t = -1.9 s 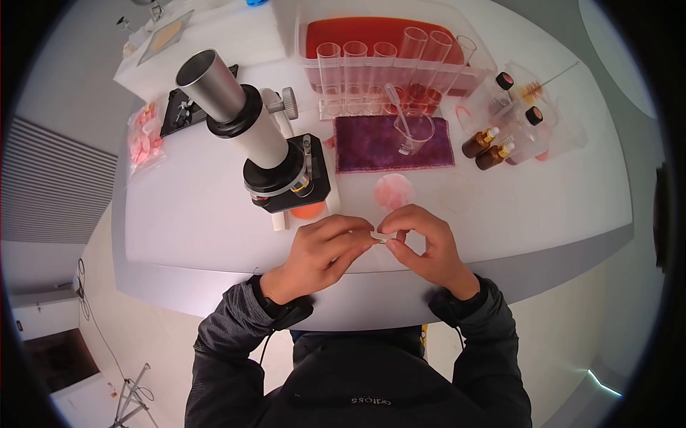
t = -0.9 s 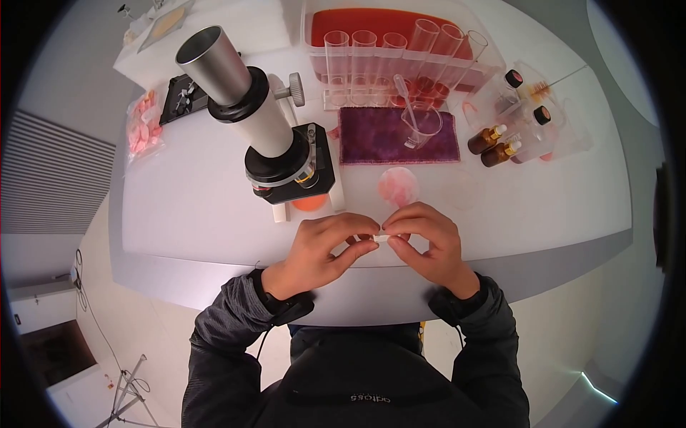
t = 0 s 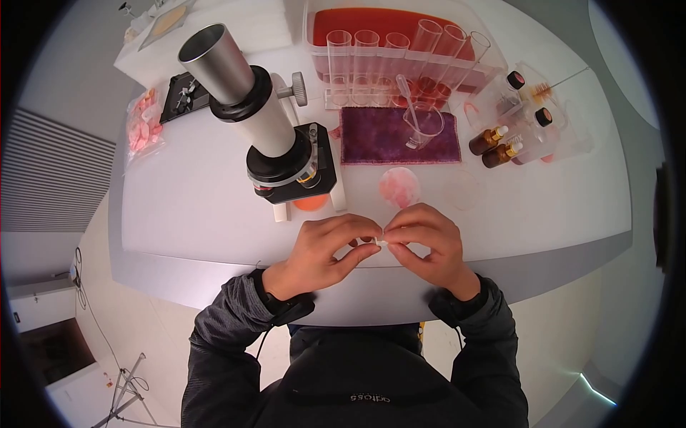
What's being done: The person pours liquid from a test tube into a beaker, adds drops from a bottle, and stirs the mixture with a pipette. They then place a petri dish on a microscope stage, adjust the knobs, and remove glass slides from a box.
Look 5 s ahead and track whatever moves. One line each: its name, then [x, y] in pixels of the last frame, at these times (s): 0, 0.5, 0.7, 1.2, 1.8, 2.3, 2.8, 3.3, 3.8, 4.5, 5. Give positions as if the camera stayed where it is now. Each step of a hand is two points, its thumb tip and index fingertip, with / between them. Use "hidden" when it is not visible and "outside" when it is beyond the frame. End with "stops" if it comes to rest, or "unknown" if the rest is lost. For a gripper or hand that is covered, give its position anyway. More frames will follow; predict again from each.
small white slide box: [381, 242] [379, 235] [381, 235] [391, 223] [389, 221] [489, 212] [506, 203] stops
left hand: [374, 249]/[377, 234] [370, 246]/[373, 242] [369, 245]/[372, 241] [370, 247]/[374, 213] [368, 233]/[375, 214] [370, 235]/[374, 233] [373, 245]/[374, 240] outside outside outside outside
right hand: [393, 242]/[387, 236] [389, 242]/[385, 238] [391, 243]/[389, 237] [414, 213]/[416, 206] [410, 214]/[410, 197] [504, 197]/[501, 188] [518, 190]/[515, 187] [519, 204]/[519, 200] [496, 225]/[496, 221] [435, 222]/[430, 217] [417, 223]/[412, 218]

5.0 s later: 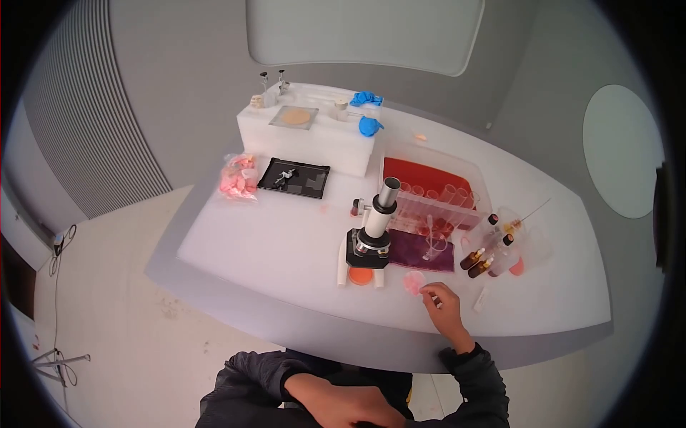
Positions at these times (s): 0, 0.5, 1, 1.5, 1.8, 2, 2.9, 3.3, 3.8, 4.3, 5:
left hand: outside outside outside outside outside outside [350, 205]/[353, 205] [362, 193]/[361, 185] [365, 204]/[361, 201] stops
right hand: [426, 295]/[423, 291] [422, 292]/[419, 289] [415, 293]/[413, 289] [419, 293]/[416, 289] [419, 293]/[416, 288] [416, 293]/[413, 289] [405, 253]/[404, 243] [402, 235]/[403, 224] [397, 228]/[397, 219] [384, 251]/[391, 231] [385, 242]/[384, 230]

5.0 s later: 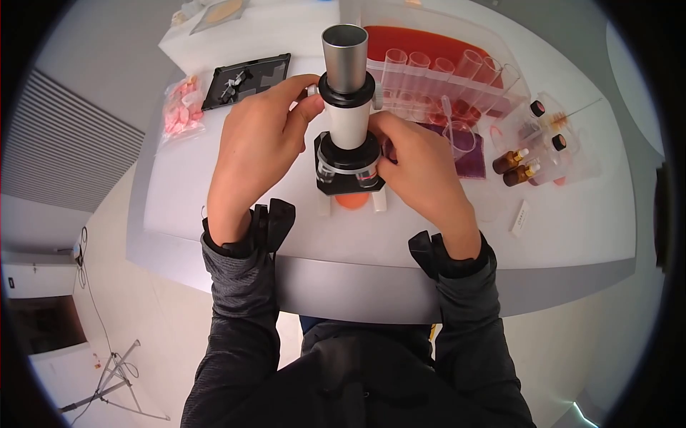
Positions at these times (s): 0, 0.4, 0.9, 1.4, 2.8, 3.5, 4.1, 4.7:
left hand: [317, 103]/[316, 89] [317, 102]/[315, 89] [317, 100]/[314, 91] [318, 108]/[317, 87] [318, 97]/[309, 102] [321, 101]/[311, 109] [321, 98]/[310, 107] [315, 106]/[310, 95]
right hand: [374, 153]/[369, 132] [370, 173]/[373, 130] [367, 177]/[371, 133] [373, 170]/[380, 123] [371, 177]/[368, 144] [381, 171]/[376, 140] [378, 180]/[377, 145] [372, 182]/[383, 142]

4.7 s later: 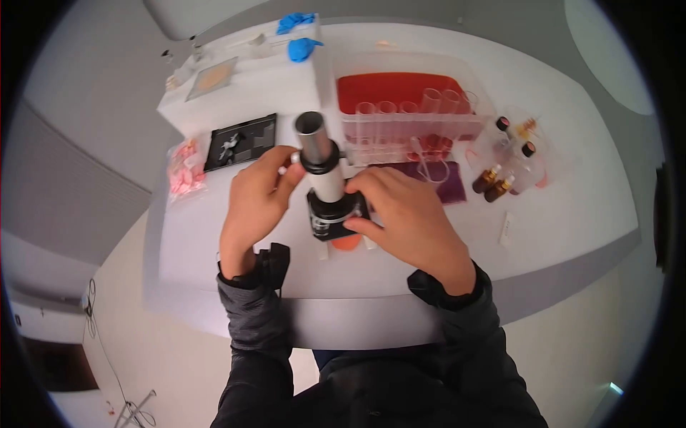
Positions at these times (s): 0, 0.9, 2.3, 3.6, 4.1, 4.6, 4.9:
white and black microscope: [330, 190] [325, 188] [329, 187] [328, 168] [328, 164] stops
left hand: [301, 168]/[295, 158] [294, 160]/[299, 165] [333, 204]/[311, 153] [336, 181]/[302, 139] [337, 179]/[305, 138] [333, 174]/[302, 133] [330, 175]/[299, 133]
right hand: [354, 225]/[357, 192] [353, 224]/[358, 191] [394, 236]/[399, 208] [384, 264]/[383, 252] [384, 260]/[383, 247] [382, 265]/[381, 249] [402, 274]/[403, 262]

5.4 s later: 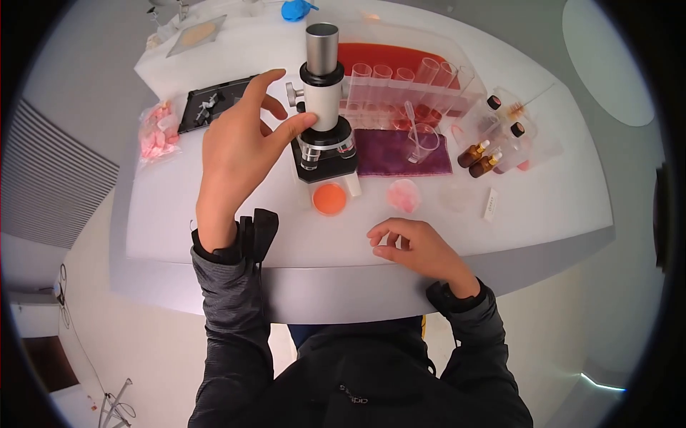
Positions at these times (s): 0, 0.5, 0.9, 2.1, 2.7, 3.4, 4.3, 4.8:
left hand: [311, 117]/[282, 80] [260, 132]/[268, 144] [280, 151]/[284, 170] [277, 156]/[288, 171] [264, 156]/[277, 170] [269, 152]/[279, 172] [275, 148]/[283, 170] [268, 144]/[277, 167]
right hand: [379, 250]/[376, 239] [381, 197]/[373, 197] [377, 207]/[366, 206] [374, 207]/[391, 228] [369, 214]/[380, 237] [365, 222]/[387, 239] [362, 226]/[389, 241] unknown

